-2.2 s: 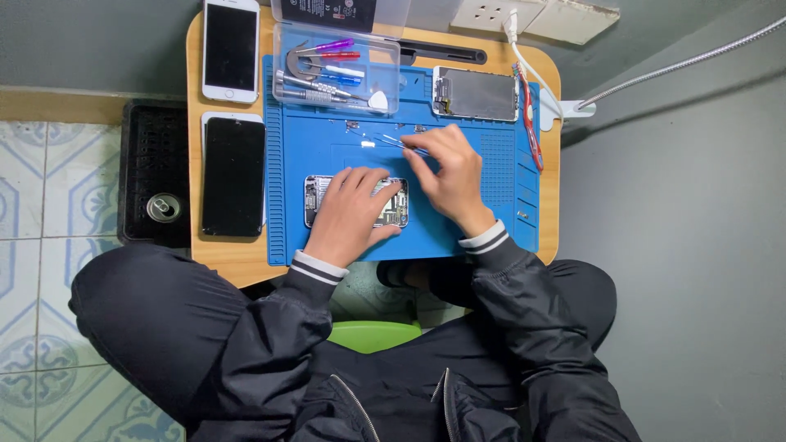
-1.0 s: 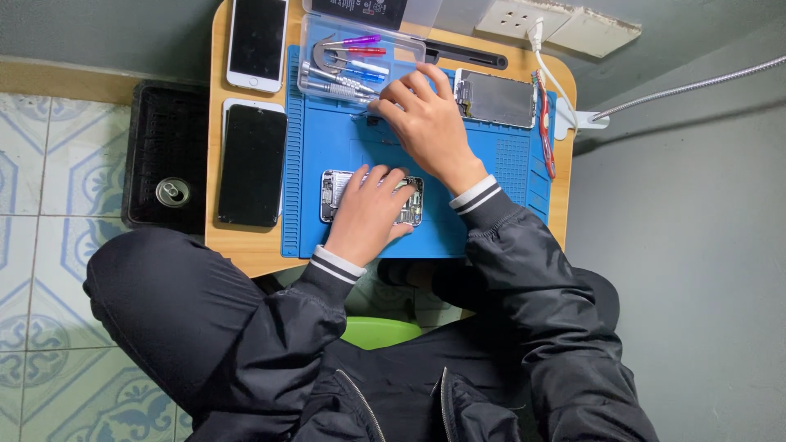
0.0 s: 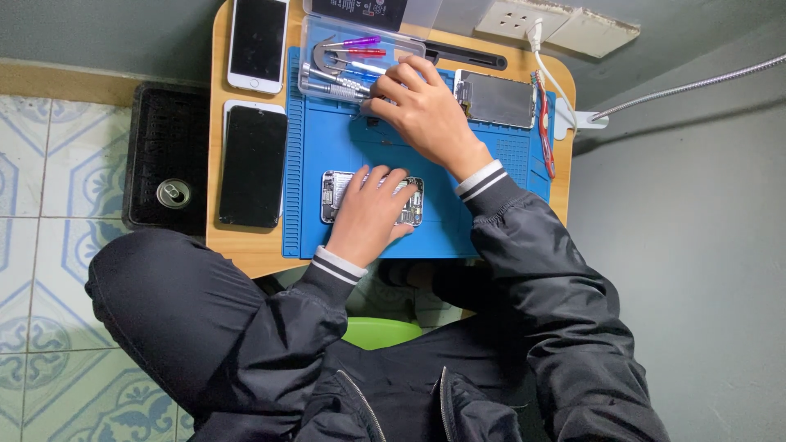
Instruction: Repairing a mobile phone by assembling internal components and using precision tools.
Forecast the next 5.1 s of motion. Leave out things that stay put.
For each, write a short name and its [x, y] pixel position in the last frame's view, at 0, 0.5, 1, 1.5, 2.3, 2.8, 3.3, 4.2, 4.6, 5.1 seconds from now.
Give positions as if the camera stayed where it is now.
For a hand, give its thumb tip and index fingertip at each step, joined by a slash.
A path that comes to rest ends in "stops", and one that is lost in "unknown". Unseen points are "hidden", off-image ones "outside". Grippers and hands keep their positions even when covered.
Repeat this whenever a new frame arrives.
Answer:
curved metal tweezers: hidden hidden [365, 112] [401, 124] [445, 187] [442, 188] [442, 187] [447, 185] stops
right hand: [371, 100]/[372, 104] [381, 99]/[374, 100] [380, 100]/[381, 104] [419, 119]/[414, 121] [460, 186]/[452, 187] stops

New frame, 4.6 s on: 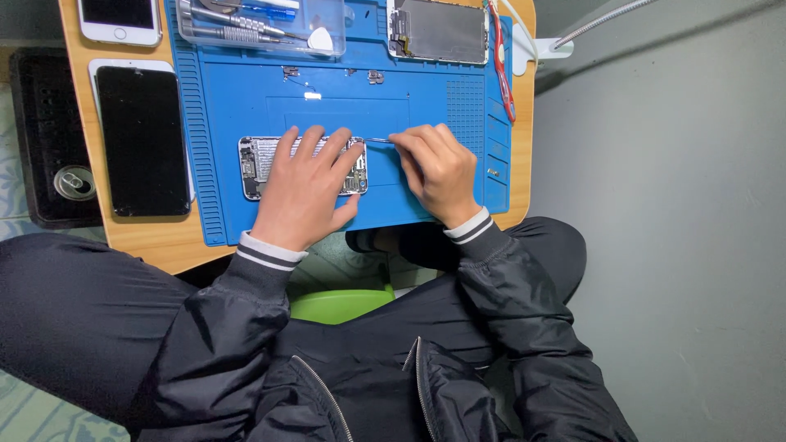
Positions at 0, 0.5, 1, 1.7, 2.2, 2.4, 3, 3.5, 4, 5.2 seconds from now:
curved metal tweezers: [384, 140] [386, 138] [422, 110] [422, 147] [414, 123] [372, 101] [293, 58] [294, 58] [386, 121] [448, 170]
left hand: [351, 197]/[359, 150] [352, 195]/[359, 148] [351, 195]/[359, 150] [350, 194]/[354, 153] [351, 194]/[355, 150] [353, 196]/[352, 152] [352, 194]/[341, 165] [354, 194]/[339, 166] [352, 159]/[343, 138] [367, 158]/[365, 157]
right hand: [401, 141]/[391, 138] [404, 141]/[392, 137] [440, 123]/[417, 125] [407, 141]/[405, 123] [392, 121]/[387, 127] [346, 97]/[341, 96] [269, 58]/[275, 69] [269, 60]/[274, 63] [358, 116]/[356, 116] [416, 158]/[419, 154]

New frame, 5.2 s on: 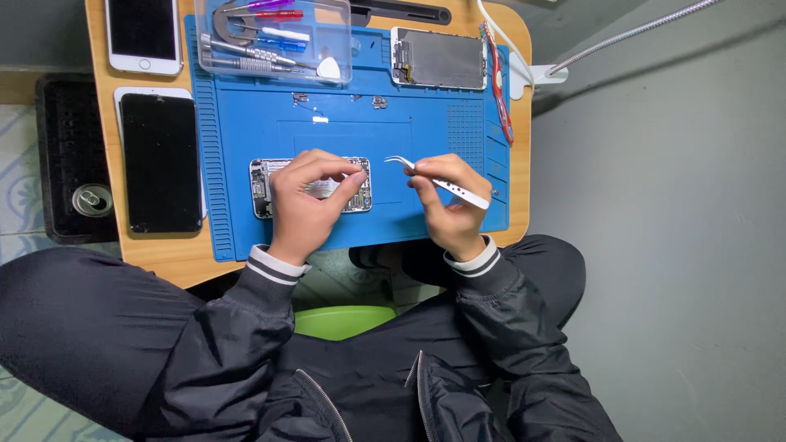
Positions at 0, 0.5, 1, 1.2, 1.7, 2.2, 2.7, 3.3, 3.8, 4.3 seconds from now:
curved metal tweezers: [442, 183] [429, 200] [432, 203] [427, 203] [422, 208] [420, 207] stops
right hand: [412, 172]/[415, 168] [395, 186]/[398, 187] [397, 188]/[402, 190] [397, 190]/[399, 193] [391, 194]/[392, 197] [389, 193]/[391, 197] [387, 191]/[390, 194] stops

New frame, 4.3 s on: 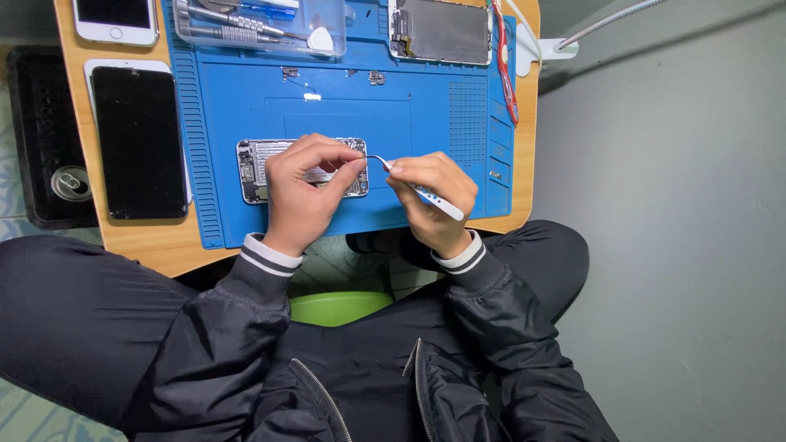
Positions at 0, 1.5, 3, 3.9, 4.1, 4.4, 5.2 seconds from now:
curved metal tweezers: [419, 188] [418, 187] [407, 153] [402, 156] [403, 157] [403, 156] [438, 147]
left hand: [365, 159]/[363, 158] [366, 161]/[363, 159] [366, 192]/[358, 149] [360, 195]/[358, 147] stops
right hand: [386, 174]/[387, 176] [385, 173]/[386, 177] [386, 143]/[384, 144] [380, 146]/[378, 146] [380, 146]/[378, 146] [380, 146]/[378, 146] [415, 127]/[411, 123]

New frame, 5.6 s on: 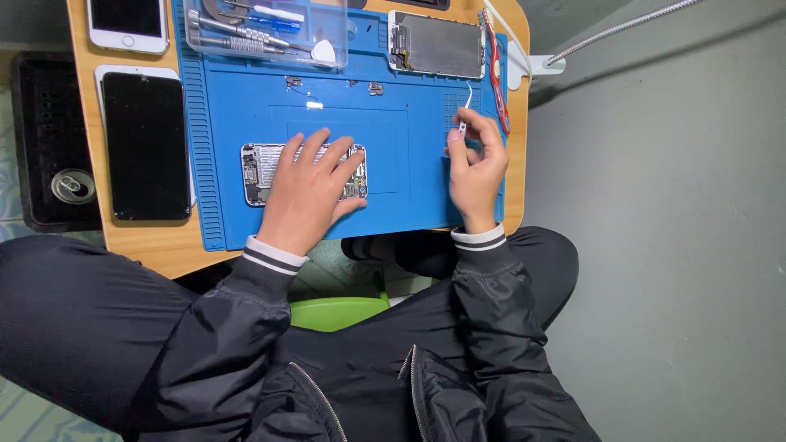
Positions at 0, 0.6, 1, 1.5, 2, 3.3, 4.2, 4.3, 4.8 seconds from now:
small blue-handled screwdriver: [273, 23] [273, 23] [273, 23] [273, 23] [304, 26] [390, 145] stops
right hand: [455, 130]/[459, 110] [462, 110]/[461, 101] [442, 89]/[442, 85] [296, 23]/[300, 24] [311, 33]/[317, 21] [384, 141]/[382, 143] stops

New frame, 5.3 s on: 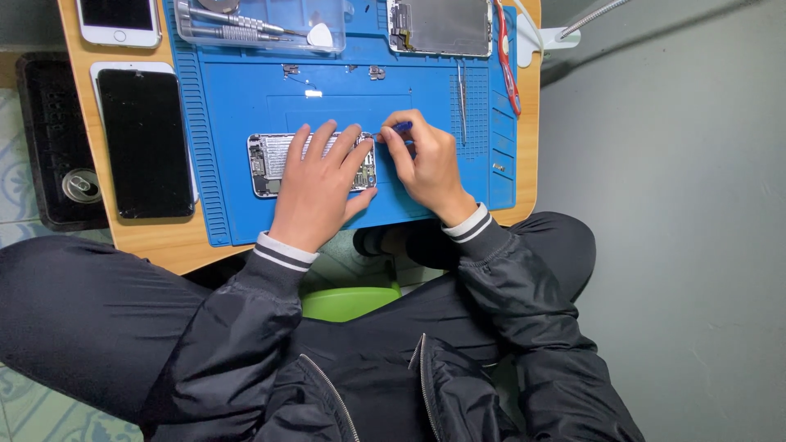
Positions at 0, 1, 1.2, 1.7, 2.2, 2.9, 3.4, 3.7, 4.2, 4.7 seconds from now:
small blue-handled screwdriver: [394, 129] [381, 124] [378, 130] [377, 132] [376, 131] [380, 129] [402, 125] [448, 113] [444, 108] [449, 97]
right hand: [388, 127]/[385, 131] [387, 118]/[371, 88] [377, 119]/[375, 98] [378, 125]/[374, 112] [375, 123]/[368, 115] [380, 118]/[382, 121] [401, 110]/[409, 111] [454, 89]/[472, 88] [455, 85]/[469, 99] [467, 81]/[475, 90]

